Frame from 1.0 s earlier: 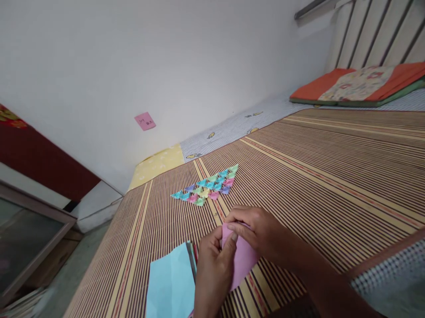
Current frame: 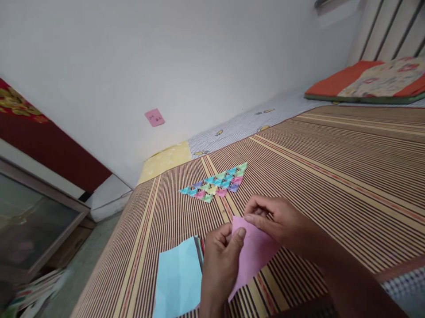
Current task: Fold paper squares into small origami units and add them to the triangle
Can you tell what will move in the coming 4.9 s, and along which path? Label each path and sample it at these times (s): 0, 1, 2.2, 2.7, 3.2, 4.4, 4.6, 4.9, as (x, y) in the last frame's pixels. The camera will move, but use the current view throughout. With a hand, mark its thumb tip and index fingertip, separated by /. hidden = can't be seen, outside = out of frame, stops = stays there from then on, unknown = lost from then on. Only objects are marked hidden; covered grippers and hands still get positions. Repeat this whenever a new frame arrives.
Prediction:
pink paper square: (252, 251) (256, 250) (256, 251) (249, 225) (222, 221) (234, 227) (233, 217) (226, 220)
left hand: (245, 227)/(246, 245) (248, 227)/(254, 244) (248, 227)/(247, 248) (241, 228)/(238, 234) (241, 216)/(234, 209) (188, 221)/(191, 224) (220, 217)/(222, 216) (248, 220)/(240, 210)
right hand: (246, 216)/(247, 223) (245, 221)/(243, 227) (244, 220)/(244, 230) (251, 200)/(250, 208) (237, 203)/(238, 211) (241, 205)/(243, 213) (243, 198)/(245, 206) (238, 202)/(240, 209)

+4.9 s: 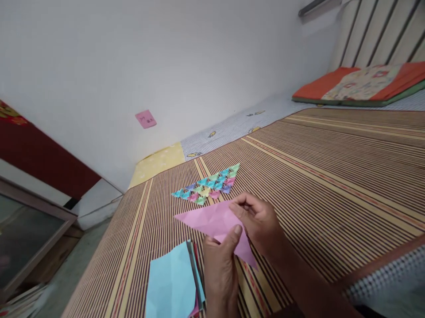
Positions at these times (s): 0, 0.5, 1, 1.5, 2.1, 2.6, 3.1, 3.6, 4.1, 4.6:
pink paper square: (218, 223) (239, 205) (218, 229) (221, 229) (216, 225) (234, 213) (225, 226) (225, 220) (229, 218) (228, 217)
left hand: (240, 223)/(232, 213) (267, 241)/(260, 246) (214, 219)/(214, 219) (177, 228)/(178, 229) (238, 222)/(231, 214) (269, 244)/(263, 251) (226, 223)/(223, 215) (249, 232)/(246, 236) (252, 234)/(245, 243) (248, 229)/(248, 244)
right hand: (230, 204)/(232, 212) (250, 188)/(252, 194) (226, 210)/(228, 219) (229, 210)/(230, 217) (228, 205)/(230, 212) (242, 192)/(244, 198) (231, 207)/(231, 212) (236, 201)/(236, 207) (239, 197)/(240, 203) (241, 195)/(241, 204)

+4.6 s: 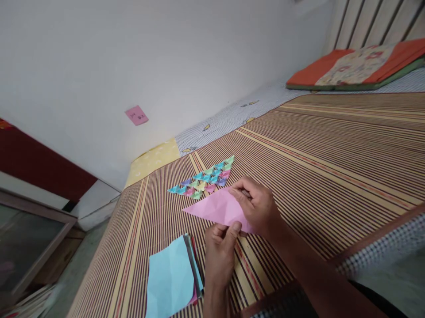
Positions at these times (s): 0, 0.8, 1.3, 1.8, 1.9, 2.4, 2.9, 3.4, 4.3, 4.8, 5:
pink paper square: (221, 210) (220, 215) (220, 217) (220, 213) (221, 212) (216, 221) (220, 222) (216, 209) (219, 215) (217, 214) (217, 209)
left hand: (241, 220)/(242, 234) (196, 215)/(200, 222) (197, 215)/(198, 218) (210, 212)/(208, 211) (211, 213)/(209, 212) (202, 215)/(199, 206) (203, 216)/(199, 207) (217, 214)/(213, 202) (192, 214)/(196, 204) (189, 216)/(193, 205) (191, 216)/(194, 209)
right hand: (233, 188)/(233, 196) (230, 193)/(230, 200) (227, 195)/(227, 202) (228, 193)/(227, 199) (228, 193)/(228, 199) (222, 198)/(224, 206) (220, 202)/(223, 210) (220, 206)/(226, 208) (230, 194)/(238, 196) (232, 194)/(238, 197) (236, 197)/(227, 186)

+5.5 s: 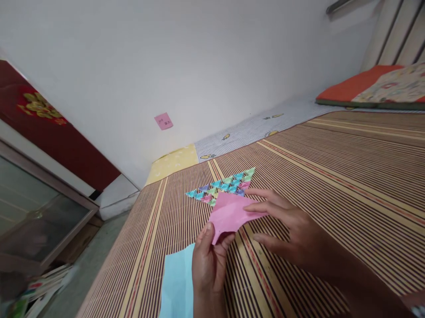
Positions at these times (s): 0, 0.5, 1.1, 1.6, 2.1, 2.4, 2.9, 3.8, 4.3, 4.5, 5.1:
pink paper square: (232, 213) (237, 228) (238, 243) (238, 244) (238, 246) (239, 246) (244, 251) (258, 253) (249, 246) stops
left hand: (217, 222)/(217, 217) (218, 228)/(214, 214) (231, 230)/(233, 226) (233, 230)/(237, 229) (232, 229)/(239, 232) (232, 229)/(240, 231) (237, 230)/(243, 233) (254, 239)/(253, 252) (237, 227)/(244, 240) (238, 227)/(244, 245) (245, 231)/(248, 238)
right hand: (255, 227)/(246, 214) (254, 223)/(263, 235) (247, 236)/(260, 248) (246, 237)/(259, 248) (245, 237)/(260, 250) (246, 237)/(262, 250) (246, 234)/(255, 243) (250, 227)/(252, 233) (256, 232)/(271, 239) (255, 232)/(267, 239) (256, 229)/(268, 238)

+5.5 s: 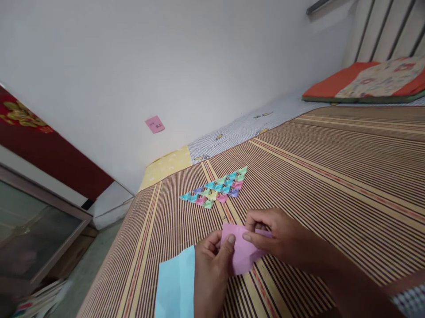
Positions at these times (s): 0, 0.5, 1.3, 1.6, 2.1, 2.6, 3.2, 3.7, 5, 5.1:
pink paper square: (242, 249) (243, 253) (247, 253) (247, 254) (250, 253) (251, 255) (252, 256) (253, 262) (245, 275) (247, 279)
left hand: (237, 233)/(240, 238) (238, 234)/(244, 242) (239, 232)/(247, 240) (238, 232)/(246, 249) (240, 233)/(240, 257) (241, 234)/(244, 254) (246, 237)/(249, 259) (246, 235)/(246, 260) (246, 249)/(240, 254) (249, 251)/(245, 258)
right hand: (248, 234)/(256, 241) (244, 232)/(256, 243) (247, 230)/(259, 241) (248, 232)/(260, 242) (245, 229)/(252, 240) (246, 230)/(253, 241) (242, 233)/(243, 241) (244, 232)/(243, 243) (238, 244)/(247, 256) (239, 244)/(248, 259)

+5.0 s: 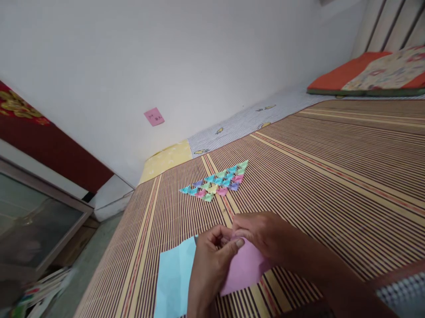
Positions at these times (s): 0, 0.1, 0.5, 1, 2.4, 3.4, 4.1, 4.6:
pink paper square: (245, 264) (246, 267) (226, 225) (234, 227) (236, 231) (237, 232) (242, 239) (245, 240)
left hand: (246, 240)/(240, 244) (250, 242)/(244, 248) (215, 218)/(217, 220) (224, 220)/(222, 218) (223, 218)/(227, 221) (223, 218)/(227, 225) (225, 216)/(232, 227) (223, 217)/(231, 235)
right hand: (238, 235)/(247, 246) (239, 235)/(248, 249) (248, 197)/(243, 183) (226, 222)/(227, 223) (230, 223)/(236, 230) (256, 184)/(256, 202) (231, 216)/(234, 229) (229, 232)/(237, 238)

